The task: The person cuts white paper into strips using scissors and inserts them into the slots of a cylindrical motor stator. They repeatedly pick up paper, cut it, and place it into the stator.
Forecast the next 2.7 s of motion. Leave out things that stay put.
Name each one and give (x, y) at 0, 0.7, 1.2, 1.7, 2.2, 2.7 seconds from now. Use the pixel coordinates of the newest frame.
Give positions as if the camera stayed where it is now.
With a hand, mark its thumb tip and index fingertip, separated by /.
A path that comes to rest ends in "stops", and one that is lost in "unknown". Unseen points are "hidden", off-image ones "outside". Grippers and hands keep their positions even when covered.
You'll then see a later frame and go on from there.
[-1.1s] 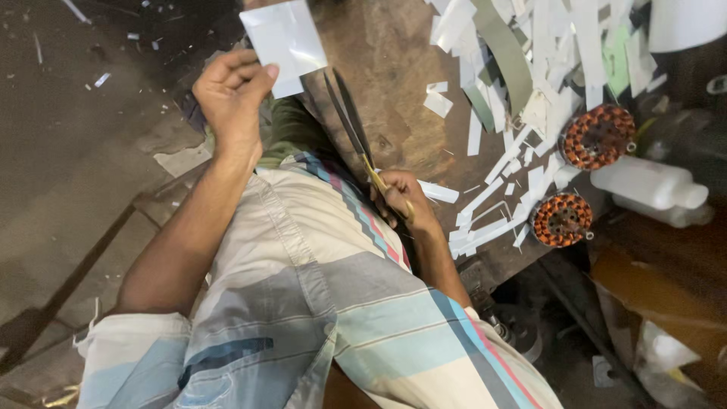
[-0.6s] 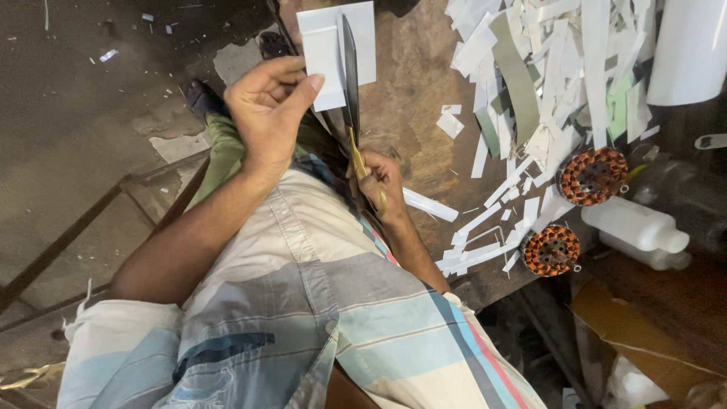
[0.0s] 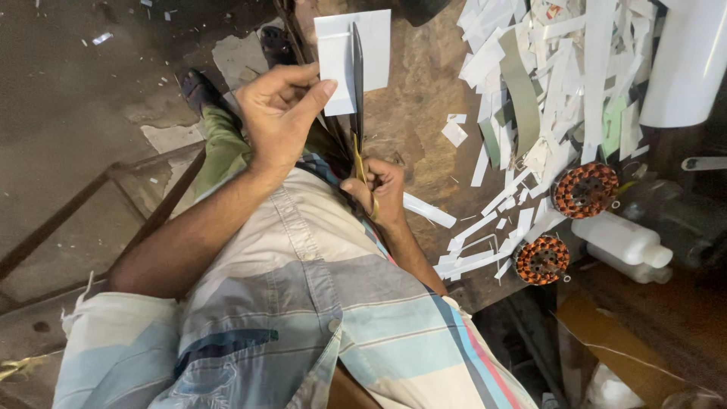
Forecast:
scissors with brass handles: (357, 134) (359, 133) (357, 137) (400, 93) (401, 77) (401, 77)
white paper piece: (343, 60) (337, 62) (338, 68) (365, 105) (353, 100) (336, 92)
left hand: (328, 83)/(322, 67) (328, 67)/(319, 39) (331, 74)/(324, 47) (346, 106)/(340, 67) (353, 110)/(355, 104) (338, 135)/(343, 116)
right hand: (343, 183)/(361, 188) (355, 182)/(358, 183) (342, 175)/(363, 187) (390, 125)/(402, 100) (375, 134)/(381, 113) (369, 135)/(378, 125)

